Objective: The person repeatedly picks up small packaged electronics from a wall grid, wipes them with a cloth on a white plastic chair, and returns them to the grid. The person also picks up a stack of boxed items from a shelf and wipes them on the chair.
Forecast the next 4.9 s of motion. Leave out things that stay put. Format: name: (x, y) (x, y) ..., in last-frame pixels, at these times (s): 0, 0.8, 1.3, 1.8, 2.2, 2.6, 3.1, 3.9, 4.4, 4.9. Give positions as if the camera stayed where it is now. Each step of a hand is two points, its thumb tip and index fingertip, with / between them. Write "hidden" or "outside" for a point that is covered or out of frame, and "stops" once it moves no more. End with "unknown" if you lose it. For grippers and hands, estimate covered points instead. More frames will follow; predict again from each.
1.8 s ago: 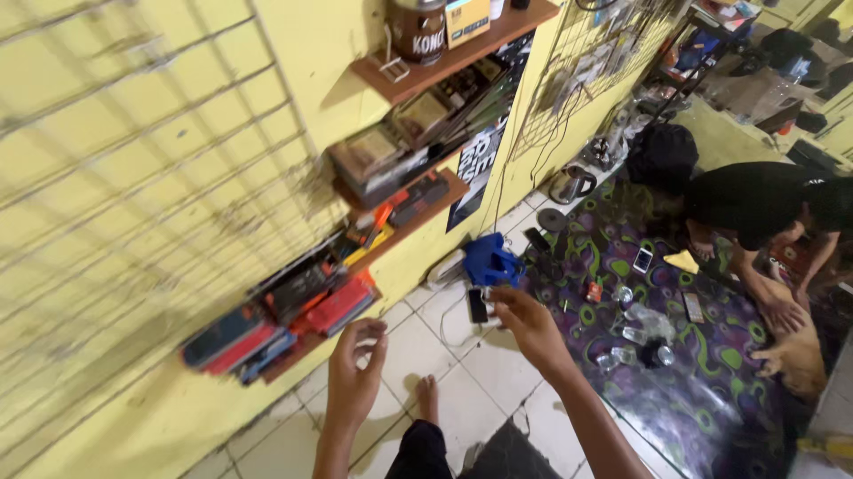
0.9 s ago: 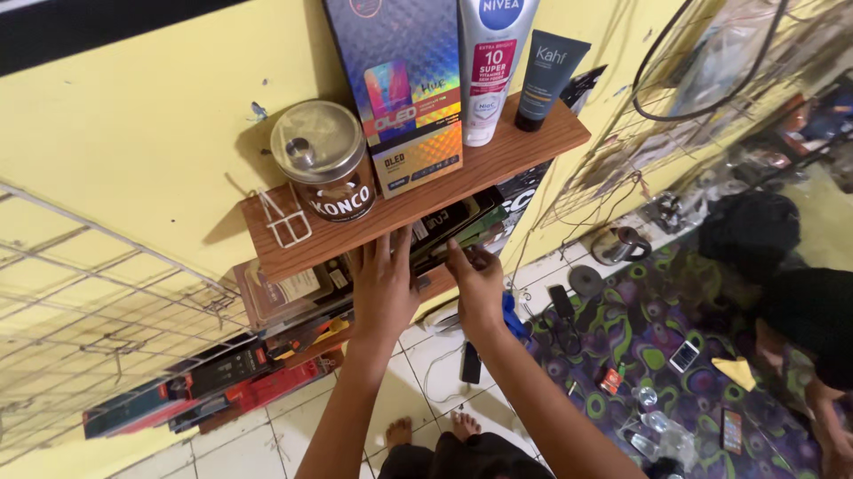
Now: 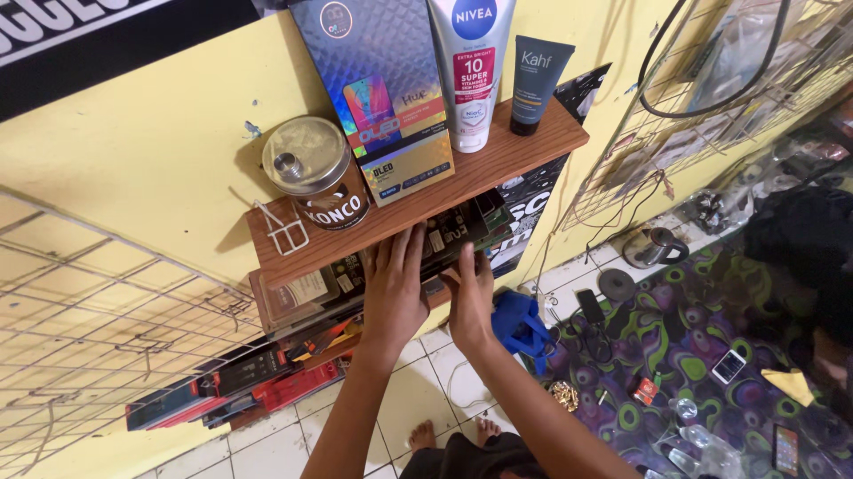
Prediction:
stack of packaged phone batteries: (443, 242) (446, 260) (457, 268) (469, 263) (467, 264) (450, 302) outside outside outside outside
black Log-On battery pack: hidden (449, 253) (462, 259) (479, 257) (491, 273) (496, 301) (335, 437) outside outside outside
left hand: (419, 281)/(418, 221) (405, 259)/(389, 240) (416, 273)/(395, 245) (439, 274)/(424, 245) (466, 315)/(441, 272) (381, 351)/(353, 313) outside outside outside outside
right hand: (462, 245)/(460, 241) (445, 250)/(462, 255) (486, 262)/(475, 265) (498, 252)/(471, 247) (514, 269)/(480, 265) (503, 287)/(472, 292) (343, 390)/(327, 411) outside outside outside

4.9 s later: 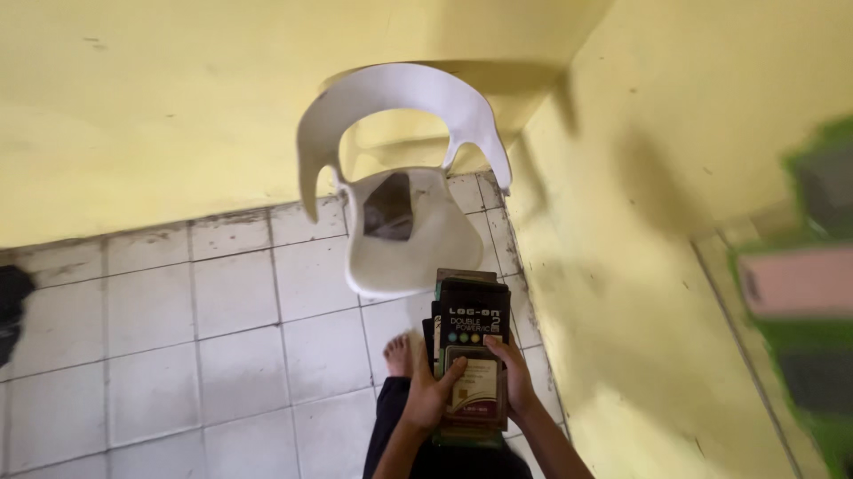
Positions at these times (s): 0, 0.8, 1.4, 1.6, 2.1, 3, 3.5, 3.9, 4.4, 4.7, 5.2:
stack of packaged phone batteries: (471, 353) (448, 252) (451, 245) (454, 242) (445, 222) (448, 216) (444, 222) (438, 229) stops
black Log-On battery pack: (475, 362) (448, 212) (445, 218) (443, 220) (436, 190) (448, 172) (423, 168) (423, 168) (393, 165) (380, 187) (400, 275)
brown cloth: (388, 208) (388, 208) (388, 208) (388, 208) (388, 208) (411, 160) (385, 210) (439, 208) (484, 222) (483, 230) (524, 206)
left hand: (466, 349)/(443, 323) (437, 211)/(422, 199) (421, 212)/(415, 206) (421, 213)/(415, 208) (422, 192)/(414, 192) (399, 192)/(383, 181) (377, 239)/(375, 233) (428, 233)/(427, 223) (394, 189)/(368, 174) (383, 207)/(373, 201) (409, 267)/(408, 256)
right hand: (490, 332)/(475, 328) (456, 213)/(471, 219) (445, 221)/(465, 227) (442, 221)/(445, 234) (434, 198)/(448, 198) (449, 173)/(461, 168) (440, 179)/(460, 166) (441, 219)/(446, 215) (509, 227)/(492, 229) (504, 244)/(491, 242) (547, 215)/(531, 219)

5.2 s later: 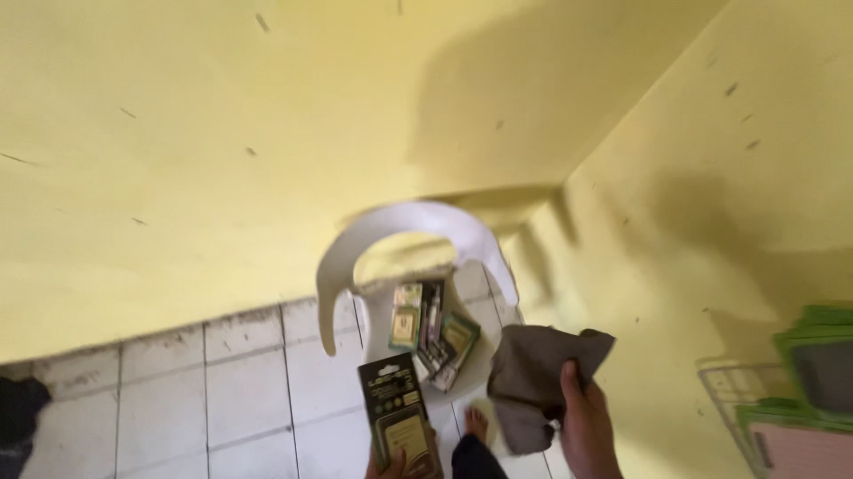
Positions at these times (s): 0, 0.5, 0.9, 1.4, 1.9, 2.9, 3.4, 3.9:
black Log-On battery pack: (400, 419) (394, 324) (397, 370) (404, 414) (428, 425) (378, 386) (356, 438) (369, 415)
brown cloth: (540, 381) outside outside (587, 421) (524, 472) outside (453, 342) (449, 334)
left hand: (410, 412)/(410, 392) (409, 465)/(438, 417) outside/(426, 426) (367, 459)/(376, 391) (388, 444)/(441, 439) (348, 407)/(398, 375) (340, 432)/(341, 426) (351, 414)/(356, 406)
right hand: (567, 360)/(548, 356) outside/(399, 463) outside (663, 423)/(602, 389) (512, 474)/(499, 429) outside (454, 339)/(459, 339) (462, 344)/(470, 340)

